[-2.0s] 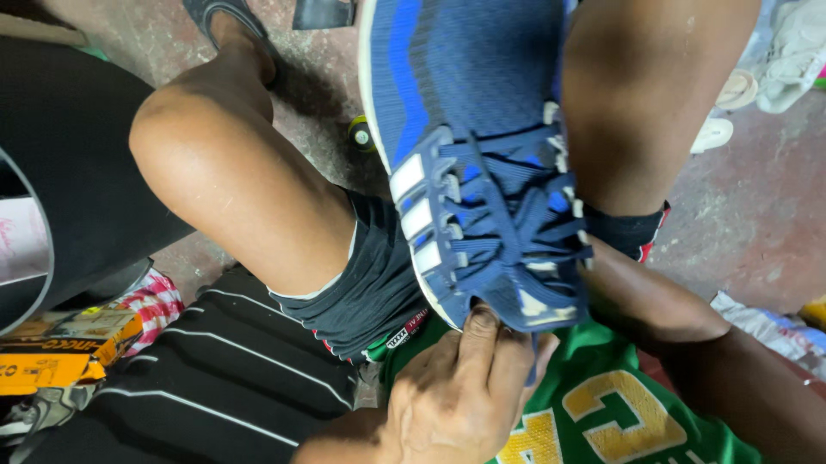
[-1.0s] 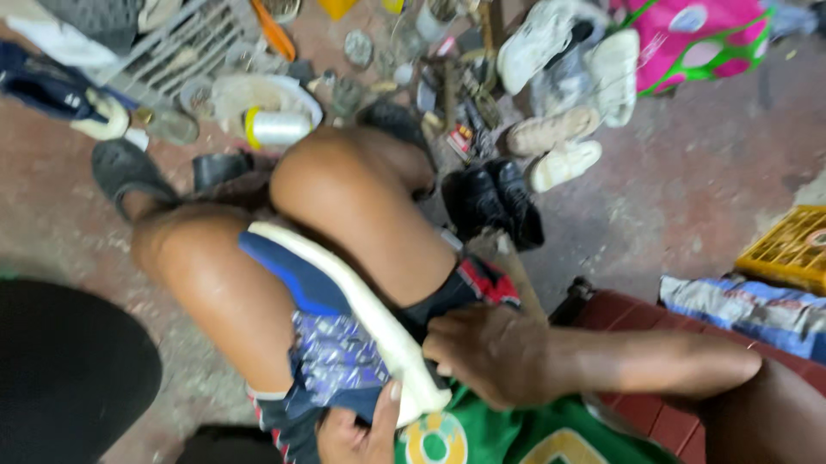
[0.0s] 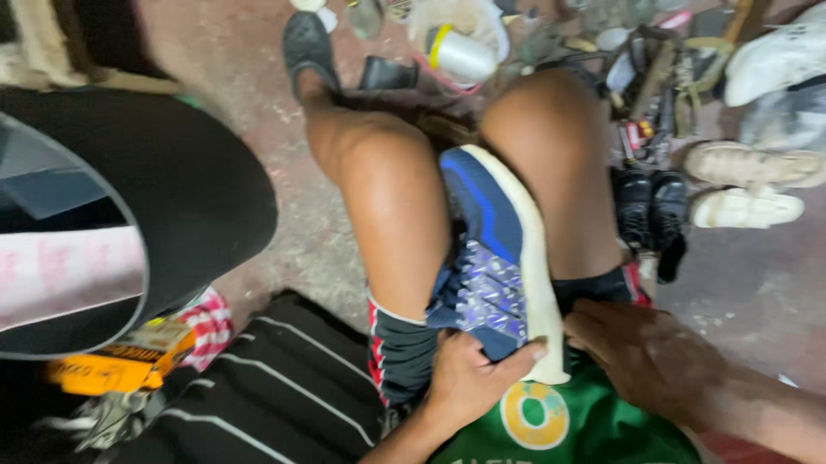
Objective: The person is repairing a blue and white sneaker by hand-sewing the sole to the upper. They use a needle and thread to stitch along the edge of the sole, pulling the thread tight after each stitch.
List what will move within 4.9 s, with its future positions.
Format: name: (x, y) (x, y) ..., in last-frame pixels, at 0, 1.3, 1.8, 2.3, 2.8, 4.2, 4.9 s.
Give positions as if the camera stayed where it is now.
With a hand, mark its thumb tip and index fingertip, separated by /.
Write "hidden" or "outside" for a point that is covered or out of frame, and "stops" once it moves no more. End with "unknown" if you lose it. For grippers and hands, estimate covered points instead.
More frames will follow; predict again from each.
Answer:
blue and white sneaker: (501, 264) (515, 263) (468, 251) (470, 256) (479, 260) (405, 267) (401, 264)
sewing awl needle: hidden hidden hidden (556, 335) hidden hidden (478, 383)
left hand: (538, 354)/(522, 347) (551, 352)/(528, 348) (509, 343)/(498, 332) (515, 349)/(506, 339) (520, 353)/(507, 341) (431, 381)/(435, 324) (423, 380)/(433, 312)
right hand: (583, 351)/(570, 333) (587, 348)/(603, 327) (582, 346)/(557, 332) (576, 359)/(565, 325) (566, 354)/(553, 344) (582, 348)/(557, 312) (530, 405)/(498, 373)

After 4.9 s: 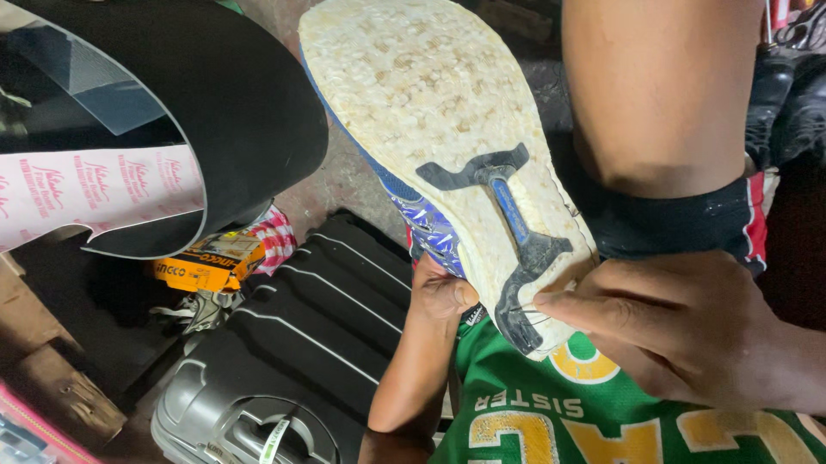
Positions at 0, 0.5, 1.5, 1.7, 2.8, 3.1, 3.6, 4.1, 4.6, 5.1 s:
blue and white sneaker: (445, 174) (472, 175) (521, 178) (528, 178) (562, 172) (574, 186) (535, 186) (480, 128) (526, 152) (529, 163)
sewing awl needle: (527, 307) (586, 277) (630, 270) (619, 271) hidden hidden hidden hidden hidden hidden
left hand: (466, 300)/(481, 229) (526, 286)/(524, 256) (564, 316)/(551, 302) (579, 306)/(570, 283) (540, 339)/(502, 295) (459, 332)/(441, 321) (480, 333)/(469, 328) (526, 356)/(540, 331) (467, 303)/(473, 299) (519, 264)/(514, 273)
right hand: (589, 335)/(552, 297) (654, 330)/(619, 274) (662, 284)/(652, 267) (653, 283)/(644, 270) (702, 252)/(687, 253) (715, 229)/(691, 242) (637, 185)/(614, 199) (638, 215)/(624, 211) (649, 228)/(644, 218) (654, 264)/(634, 245)

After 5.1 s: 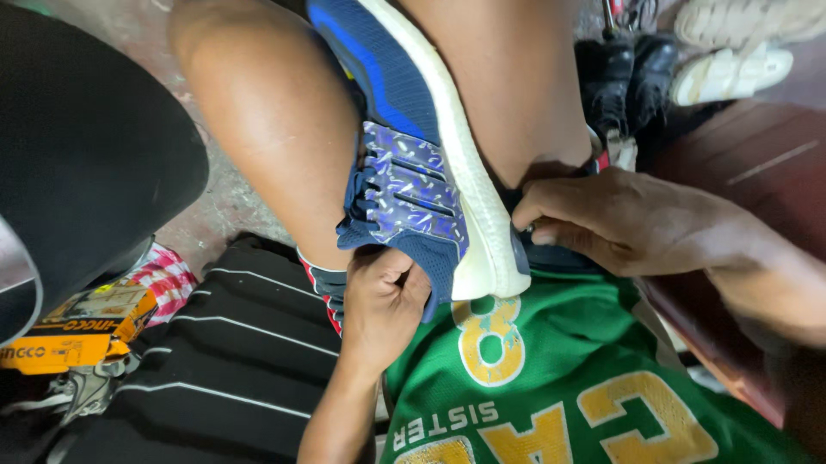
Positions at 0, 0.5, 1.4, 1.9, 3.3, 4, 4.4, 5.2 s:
blue and white sneaker: (419, 161) (424, 169) (428, 178) (432, 169) (424, 176) (424, 171) (420, 165) (378, 164)
sewing awl needle: hidden hidden (527, 249) (537, 243) (556, 224) hidden hidden hidden
left hand: (428, 258)/(425, 268) (432, 261)/(438, 269) (424, 289)/(419, 308) (438, 278)/(436, 283) (445, 275)/(440, 276) (502, 302)/(484, 281) (536, 254)/(537, 234) (506, 280)/(528, 192)
right hand: (539, 239)/(521, 224) (538, 249)/(533, 238) (528, 271)/(558, 244) (525, 262)/(567, 231) (562, 259)/(600, 223) (586, 234)/(616, 212) (582, 251)/(596, 222) (592, 233)/(584, 240)

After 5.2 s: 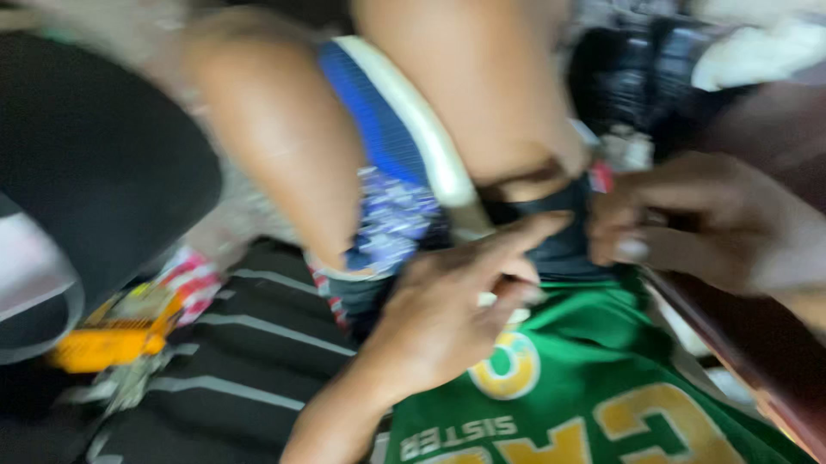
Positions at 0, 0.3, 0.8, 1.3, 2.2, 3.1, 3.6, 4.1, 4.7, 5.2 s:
blue and white sneaker: (407, 174) (441, 166) (423, 167) (426, 171) (427, 165) (431, 159) (425, 158) (439, 183) (441, 176) (443, 164)
sewing awl needle: hidden hidden hidden (725, 141) (525, 232) (555, 256) (570, 269) (586, 224) (564, 256) (565, 252)
left hand: (532, 294)/(558, 208) (550, 273)/(548, 202) (555, 328)/(547, 203) (546, 313)/(526, 190) (543, 310)/(517, 183) (543, 299)/(520, 180) (544, 291)/(515, 163) (405, 301)/(407, 288) (404, 297)/(411, 299) (370, 299)/(333, 333)
right hand: (625, 248)/(616, 255) (631, 236)/(621, 233) (600, 280)/(593, 251) (670, 174)/(689, 162) (534, 276)/(534, 264) (606, 232)/(586, 200) (592, 256)/(562, 213) (579, 261)/(547, 199) (515, 300)/(525, 216) (510, 286)/(510, 206)

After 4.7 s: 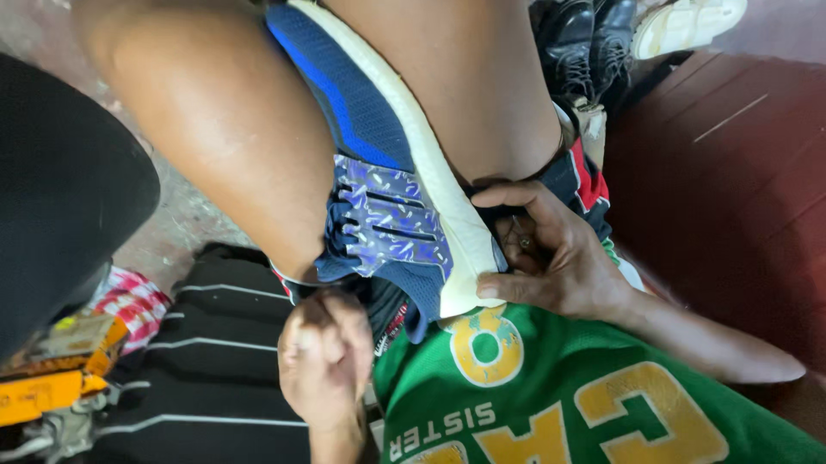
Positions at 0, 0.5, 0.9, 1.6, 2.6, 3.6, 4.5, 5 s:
blue and white sneaker: (387, 174) (387, 162) (383, 167) (383, 187) (386, 193) (327, 185) (338, 201) (366, 199)
sewing awl needle: (523, 240) (523, 235) (515, 230) (549, 267) (568, 177) (604, 143) (455, 319) (475, 282)
left hand: (367, 306)/(376, 307) (334, 313)/(298, 355) (257, 309)/(244, 315) (406, 293)/(407, 301) (422, 294)/(431, 279) (420, 302)/(413, 286) (384, 322)/(379, 262) (442, 325)/(430, 285)
right hand: (481, 291)/(479, 205) (474, 278)/(463, 197) (479, 285)/(467, 203) (556, 307)/(517, 206) (552, 207)/(552, 231) (608, 167)/(570, 166) (516, 320)/(468, 305) (551, 295)/(487, 262)

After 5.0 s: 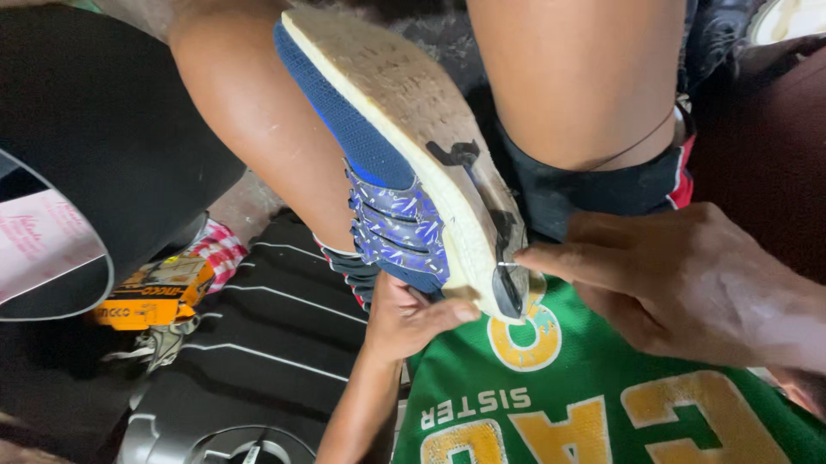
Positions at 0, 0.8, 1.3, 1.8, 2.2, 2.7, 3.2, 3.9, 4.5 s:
blue and white sneaker: (407, 174) (436, 157) (445, 170) (452, 173) (458, 170) (447, 164) (432, 138) (544, 59) (511, 50)
sewing awl needle: (508, 264) (530, 253) (543, 247) (529, 247) (520, 254) hidden hidden hidden hidden
thin black thread: (639, 142) (639, 142) (639, 142) (639, 142) (639, 142) (639, 142) (495, 184) (319, 235) (382, 251)
left hand: (471, 303)/(463, 263) (510, 291)/(500, 271) (519, 294)/(495, 272) (520, 290)/(494, 271) (520, 287)/(505, 266) (521, 292)/(502, 257) (525, 288)/(491, 245) (310, 292)/(295, 273) (384, 284)/(372, 275)
right hand: (589, 285)/(523, 246) (551, 248)/(523, 236) (581, 248)/(567, 239) (563, 257)/(558, 249) (548, 262)/(541, 251) (559, 255)/(549, 243) (570, 221)/(567, 203) (670, 118)/(642, 85) (619, 73)/(585, 68)

